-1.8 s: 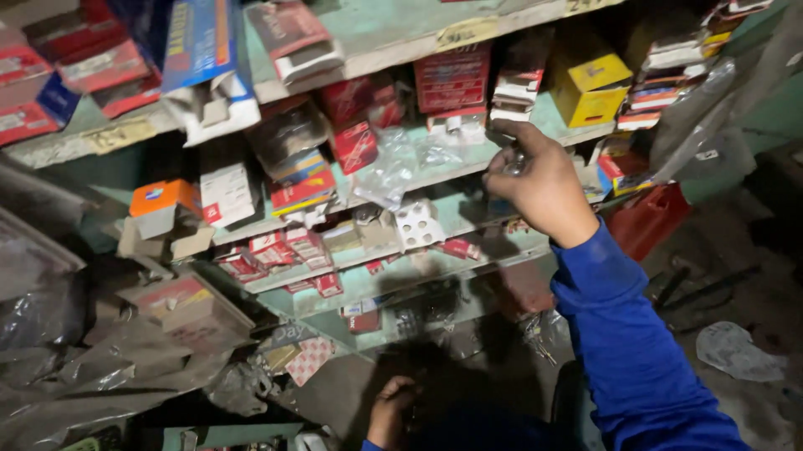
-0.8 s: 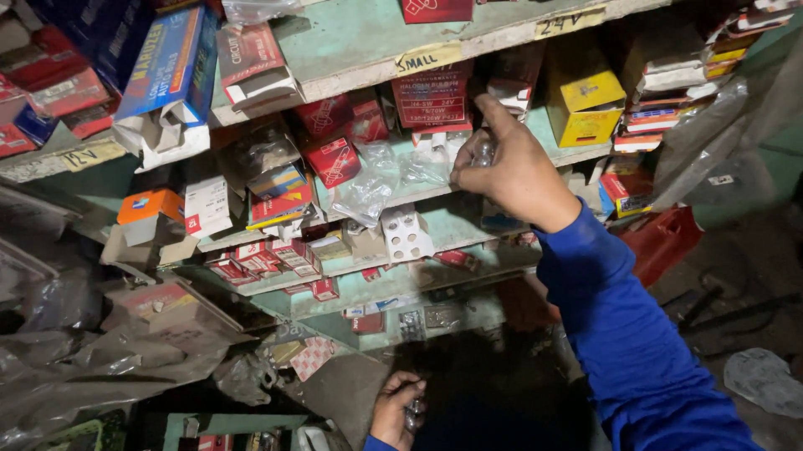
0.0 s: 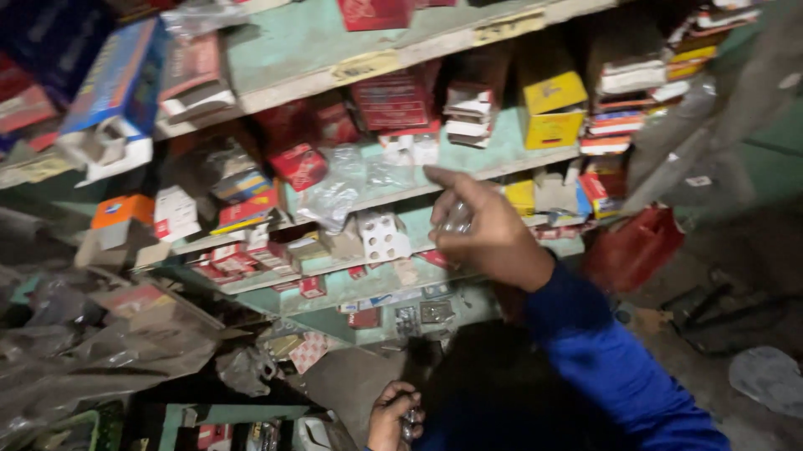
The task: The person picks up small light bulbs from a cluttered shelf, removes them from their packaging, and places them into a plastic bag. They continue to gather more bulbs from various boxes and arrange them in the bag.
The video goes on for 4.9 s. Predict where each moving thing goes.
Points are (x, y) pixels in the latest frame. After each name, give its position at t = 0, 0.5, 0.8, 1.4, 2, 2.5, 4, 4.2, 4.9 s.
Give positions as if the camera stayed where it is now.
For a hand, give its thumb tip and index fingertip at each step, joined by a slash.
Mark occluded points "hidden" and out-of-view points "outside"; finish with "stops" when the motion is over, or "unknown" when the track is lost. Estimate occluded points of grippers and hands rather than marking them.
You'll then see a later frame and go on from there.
bunch of small light bulbs: (409, 420) (432, 392) (448, 255) hidden hidden hidden hidden hidden hidden
bunch of small light bulbs: (457, 220) (548, 191) (561, 190) (566, 175) (576, 178) (581, 182) (660, 185) (662, 185) (649, 183)
long yellow bulb box: (552, 106) (552, 106) (552, 106) (557, 122) (547, 106) (553, 86) (564, 62) (564, 71) (563, 109)
left hand: (416, 394)/(410, 391) (443, 382)/(437, 375) (477, 239)/(476, 232) (550, 106)/(555, 99) (522, 98)/(521, 87) (527, 100)/(529, 91) (608, 76)/(589, 72) (600, 62)/(597, 36) (589, 60)/(577, 46)
right hand: (436, 238)/(427, 172) (536, 197)/(568, 108) (552, 188)/(577, 105) (543, 182)/(567, 110) (554, 189)/(562, 109) (565, 198)/(576, 124) (636, 194)/(656, 127) (637, 191)/(656, 123) (627, 184)/(634, 107)

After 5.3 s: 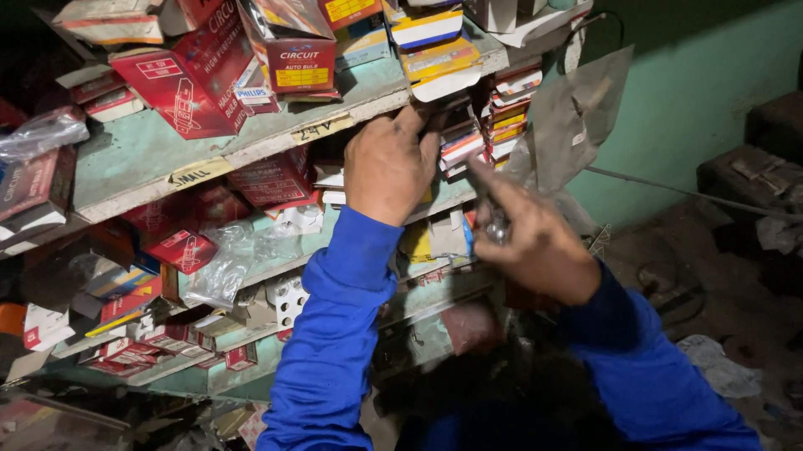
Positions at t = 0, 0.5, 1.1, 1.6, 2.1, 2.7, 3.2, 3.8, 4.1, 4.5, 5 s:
bunch of small light bulbs: hidden hidden hidden (354, 409) outside outside outside outside outside outside hidden
bunch of small light bulbs: (494, 225) (517, 234) (574, 242) (506, 297) (437, 410) outside outside outside outside outside outside
long yellow bulb box: (428, 192) (430, 143) (401, 182) stops
left hand: (434, 136)/(420, 129) (457, 158)/(448, 153) (406, 212)/(412, 193) (372, 406)/(376, 398) outside outside outside outside outside outside unknown
right hand: (479, 243)/(469, 170) (503, 255)/(508, 180) (540, 257)/(544, 193) (496, 310)/(484, 264) (415, 417)/(421, 415) outside outside outside outside outside outside

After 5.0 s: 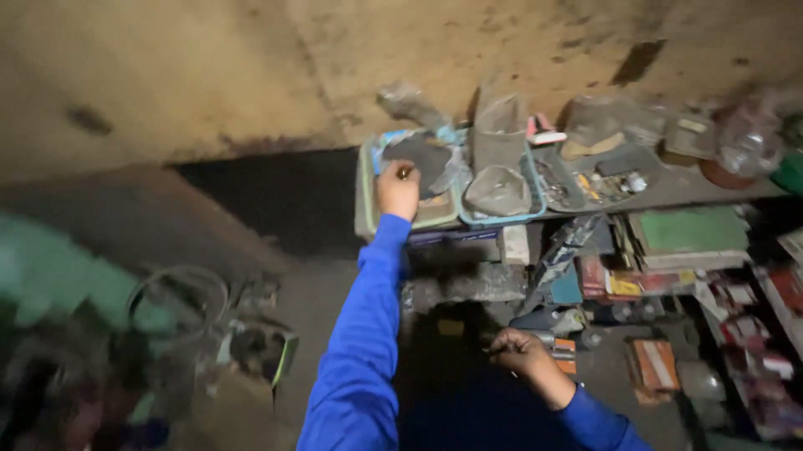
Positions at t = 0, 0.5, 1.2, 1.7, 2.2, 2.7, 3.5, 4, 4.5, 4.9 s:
bunch of small light bulbs: (404, 173) (419, 174) (439, 174) hidden hidden hidden hidden hidden hidden hidden
bunch of small light bulbs: (504, 356) (509, 353) (503, 362) outside outside outside outside outside outside outside
left hand: (415, 174)/(414, 166) (450, 165)/(446, 153) outside outside outside outside outside outside outside outside
right hand: (493, 357)/(494, 350) (499, 350)/(500, 342) (493, 376)/(492, 369) outside outside outside outside outside outside unknown

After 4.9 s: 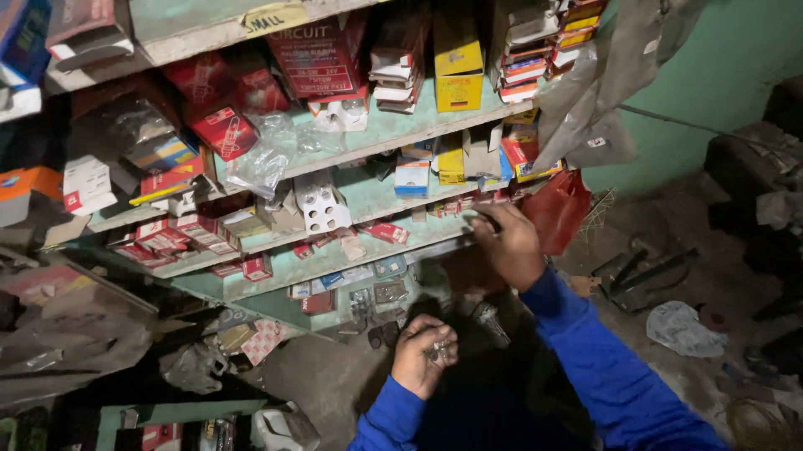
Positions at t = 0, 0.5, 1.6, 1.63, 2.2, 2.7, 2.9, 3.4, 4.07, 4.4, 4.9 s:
bunch of small light bulbs: (438, 353) (424, 367) (432, 217) (432, 216) hidden hidden hidden hidden hidden (404, 218) (403, 222)
left hand: (447, 330)/(437, 329) (433, 343)/(422, 342) (442, 227)/(437, 194) (441, 224)/(437, 189) (448, 207)/(446, 171) (445, 208)/(448, 170) (446, 210)/(449, 167) (447, 221)/(438, 177) (430, 230)/(412, 191) (425, 213)/(402, 186) (420, 217)/(403, 191)
right hand: (476, 222)/(475, 209) (468, 210)/(471, 199) (446, 169)/(457, 168) (450, 170)/(459, 169) (475, 155)/(486, 149) (477, 169)/(477, 166) (476, 171)/(470, 160) (460, 167)/(461, 155) (445, 186)/(442, 172) (424, 200)/(417, 181) (421, 206)/(418, 187)

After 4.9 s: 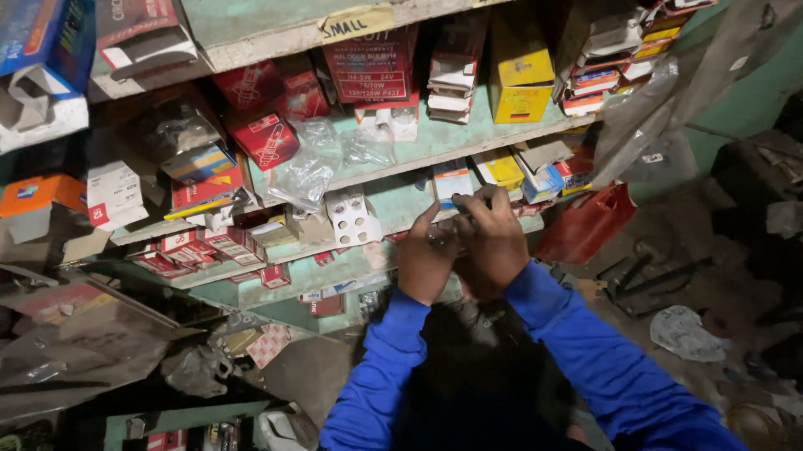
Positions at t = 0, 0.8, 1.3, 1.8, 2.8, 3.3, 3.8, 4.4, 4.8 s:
left hand: (460, 231)/(441, 203) (443, 231)/(453, 193) (441, 237)/(452, 193) (433, 238)/(447, 198) (436, 232)/(436, 205) (438, 242)/(442, 208) stops
right hand: (459, 219)/(458, 200) (464, 221)/(462, 205) (470, 206)/(472, 204) (473, 209)/(472, 205) (465, 211)/(460, 206) (461, 214)/(459, 200) (454, 210)/(463, 203) (459, 211)/(457, 199) (470, 239)/(458, 199)

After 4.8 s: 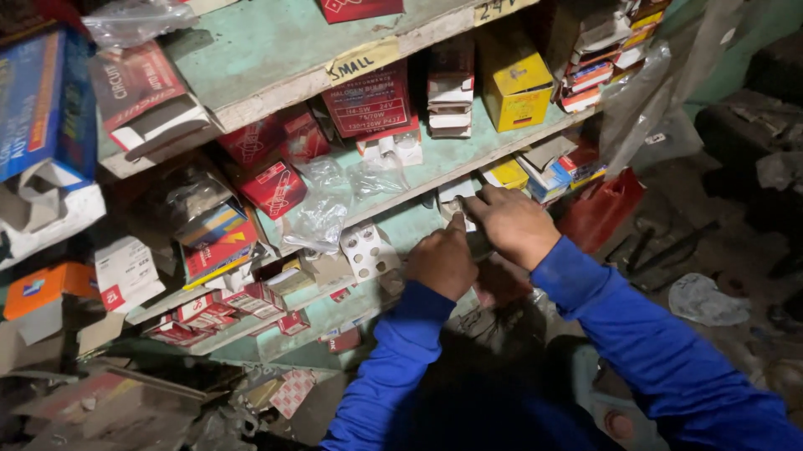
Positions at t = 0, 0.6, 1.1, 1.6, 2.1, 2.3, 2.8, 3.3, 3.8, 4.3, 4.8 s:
single small bulb with metal base: hidden (467, 215) (518, 204) hidden hidden hidden hidden hidden hidden hidden (641, 214)
left hand: (462, 251)/(456, 213) (465, 251)/(455, 221) (456, 241)/(442, 210) (464, 245)/(456, 213) (453, 219)/(450, 211) (456, 216)/(449, 198) (458, 219)/(452, 201) (458, 218)/(453, 209) (456, 213)/(443, 207) (450, 209)/(435, 202) (475, 359)/(470, 361)
right hand: (491, 245)/(472, 207) (474, 223)/(468, 207) (525, 193)/(512, 193) (474, 211)/(471, 183) (468, 202)/(466, 192) (470, 200)/(475, 198) (469, 198)/(468, 195) (470, 209)/(461, 187) (467, 206)/(463, 188) (464, 203)/(469, 195) (641, 219)/(619, 197)

